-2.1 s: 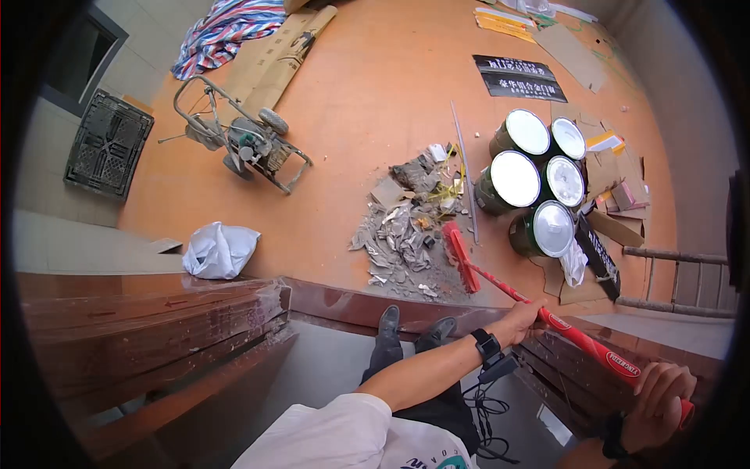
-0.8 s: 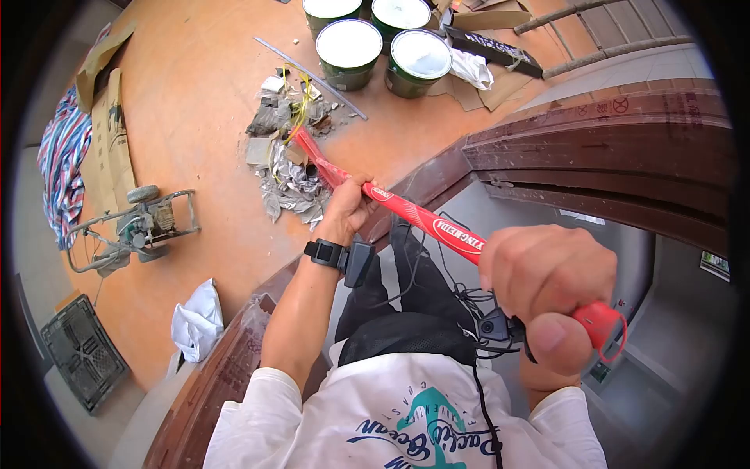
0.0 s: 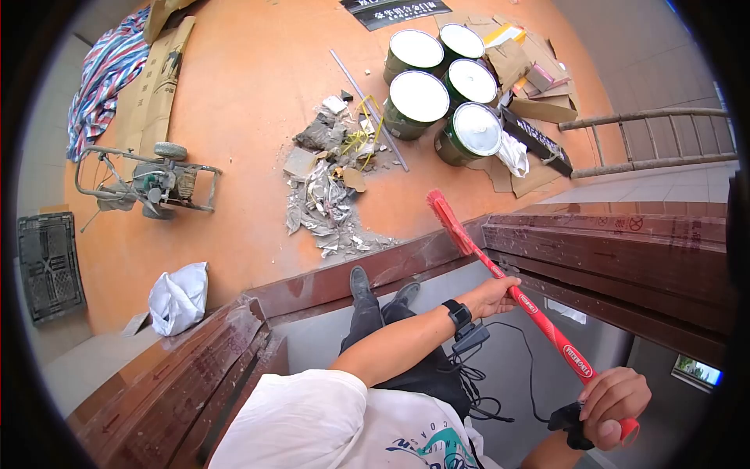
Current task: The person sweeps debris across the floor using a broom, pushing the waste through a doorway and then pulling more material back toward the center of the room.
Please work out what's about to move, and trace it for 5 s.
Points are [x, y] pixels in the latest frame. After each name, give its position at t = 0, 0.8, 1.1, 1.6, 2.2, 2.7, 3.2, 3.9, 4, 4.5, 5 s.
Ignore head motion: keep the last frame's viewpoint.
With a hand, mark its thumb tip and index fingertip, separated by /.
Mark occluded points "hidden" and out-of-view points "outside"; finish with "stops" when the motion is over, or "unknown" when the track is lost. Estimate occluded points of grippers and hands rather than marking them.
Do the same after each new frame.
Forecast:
red push broom: [519, 295] [539, 170] [516, 125] [384, 187] [327, 169] [369, 82] [383, 102] [320, 100] [313, 92] [314, 53] [431, 48]
pile of rubble and scraps: [330, 176] [330, 176] [330, 176] [330, 176] [330, 176] [330, 176] [336, 158] [309, 165] [302, 153] [289, 111] [316, 94]
left hand: [517, 279]/[516, 291] [531, 160]/[538, 167] [504, 117]/[515, 121] [355, 178]/[366, 179] [315, 182]/[321, 182] [361, 78]/[369, 74] [365, 129]/[370, 126] [317, 108]/[321, 107] [311, 98]/[314, 98] [311, 58]/[319, 58] [421, 53]/[435, 49]
right hand: [604, 430]/[600, 430] [717, 171]/[712, 179] [666, 41]/[662, 32] [527, 73]/[533, 92] [392, 87]/[406, 94] outside outside outside outside outside outside

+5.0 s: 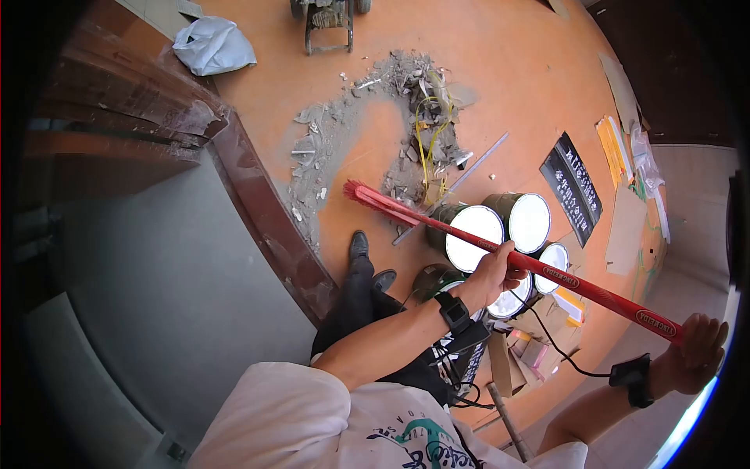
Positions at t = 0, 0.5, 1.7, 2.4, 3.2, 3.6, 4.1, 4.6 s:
red push broom: [516, 258] [493, 240] [511, 61] [571, 171] [554, 76] [574, 96] [564, 14] [554, 24]
pile of rubble and scraps: [427, 123] [427, 123] [489, 30] [448, 44] stops
long thin gray strip: [464, 176] [464, 176] [528, 92] [513, 109] stops
left hand: [510, 242]/[520, 258] [472, 227]/[474, 232] [493, 66]/[494, 70] [540, 181]/[545, 194] [528, 110]/[532, 114] [562, 138]/[567, 143] [556, 46]/[560, 49] [580, 40]/[585, 47]

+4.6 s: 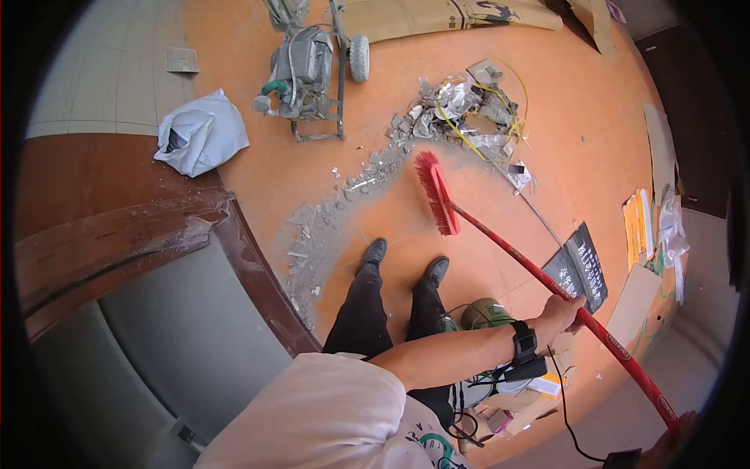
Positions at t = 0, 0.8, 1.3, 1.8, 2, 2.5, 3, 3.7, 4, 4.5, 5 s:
red push broom: [548, 283] [272, 338] [270, 362] [260, 393] [273, 401] [307, 399] [303, 416] [281, 405] [280, 390] [282, 397] [258, 361]
left hand: [582, 294]/[581, 308] [290, 298]/[299, 301] [298, 332]/[313, 335] [284, 348]/[294, 352] [298, 358]/[309, 361] [326, 354]/[341, 357] [313, 366]/[321, 366] [294, 365]/[297, 367] [298, 344]/[305, 345] [298, 353]/[307, 354] [279, 316]/[290, 317]

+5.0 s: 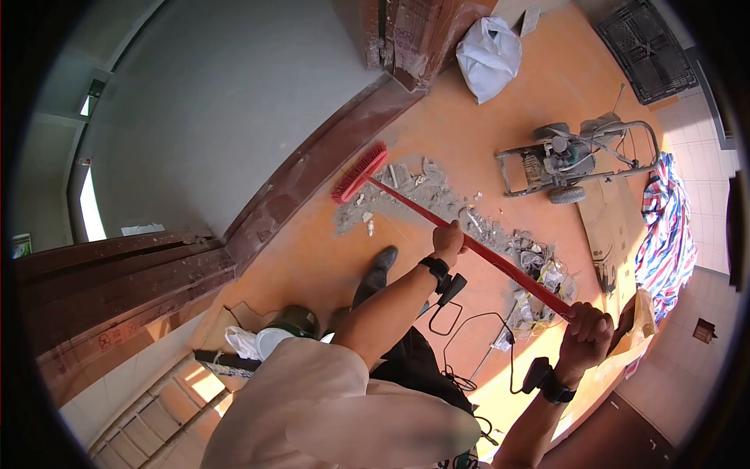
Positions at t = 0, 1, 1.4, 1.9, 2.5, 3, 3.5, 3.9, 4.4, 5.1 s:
red push broom: [445, 226] [505, 259] [566, 285] [597, 330] [554, 332] [514, 323] [603, 338] [616, 318] [561, 158] [603, 248]
pile of rubble and scraps: [537, 279] [537, 279] [537, 279] [598, 291] [590, 307] [590, 307] [604, 301] [529, 278] stops
left hand: [456, 221]/[461, 236] [480, 250]/[481, 258] [546, 291]/[546, 297] [591, 339]/[588, 348] [523, 308]/[525, 317] [477, 300]/[480, 305] [581, 321]/[581, 332] [599, 309]/[598, 318] [518, 166]/[519, 176] [582, 269]/[580, 279]
right hand: [607, 323]/[595, 340] [606, 337]/[597, 352] [639, 370]/[628, 383] [647, 424]/[638, 433] [639, 383]/[630, 388] [587, 372]/[583, 379] [658, 388]/[651, 398] [675, 388]/[665, 396] [663, 223]/[655, 239] [685, 352]/[675, 363]

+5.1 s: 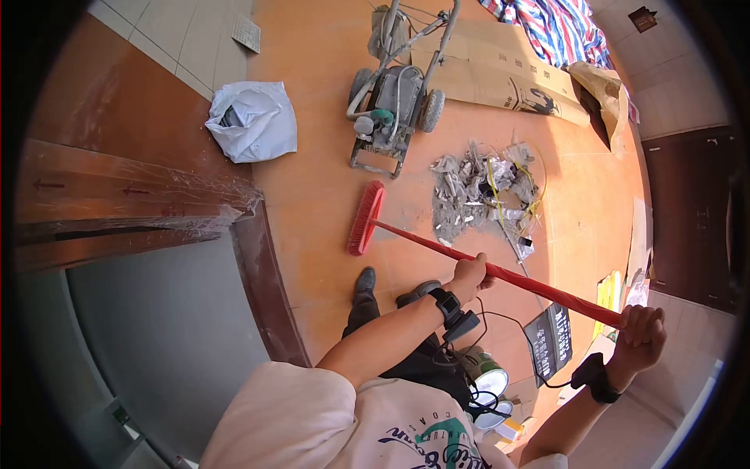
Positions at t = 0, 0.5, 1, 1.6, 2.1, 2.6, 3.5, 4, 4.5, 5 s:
red push broom: [469, 260] [555, 267] [571, 280] [524, 327] [429, 334] [398, 333] [501, 225] [564, 173] [589, 149] [497, 226]
pile of rubble and scraps: [480, 191] [480, 191] [480, 191] [480, 191] [480, 191] [480, 191] [560, 165] [589, 122] [540, 143] [540, 143]
left hand: [483, 253]/[489, 265] [540, 253]/[543, 264] [534, 269]/[537, 277] [520, 344]/[509, 347] [490, 301]/[482, 307] [366, 199]/[357, 197] [301, 104]/[293, 109] [325, 100]/[317, 107] [304, 119]/[299, 128] [298, 127]/[292, 134]
right hand: [658, 318]/[647, 336] [676, 327]/[667, 341] [662, 330]/[653, 339] outside outside [325, 421]/[314, 424] [454, 304]/[437, 317] [550, 224]/[544, 235] [591, 214]/[585, 227] [454, 353]/[433, 366]

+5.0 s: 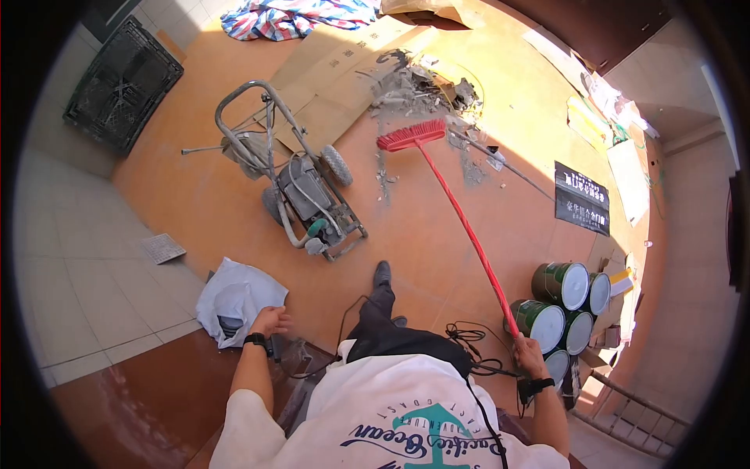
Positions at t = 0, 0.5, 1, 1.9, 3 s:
red push broom: [466, 225] [445, 321] [471, 202] [548, 263] [520, 271]
left hand: [283, 307]/[284, 313] [273, 335]/[271, 338] [262, 296]/[260, 300] [315, 322]/[314, 328] [380, 432]/[382, 433]
right hand: [521, 333]/[516, 351] [483, 422]/[482, 432] [499, 296]/[498, 314] [574, 338]/[572, 352] [575, 354]/[574, 367]

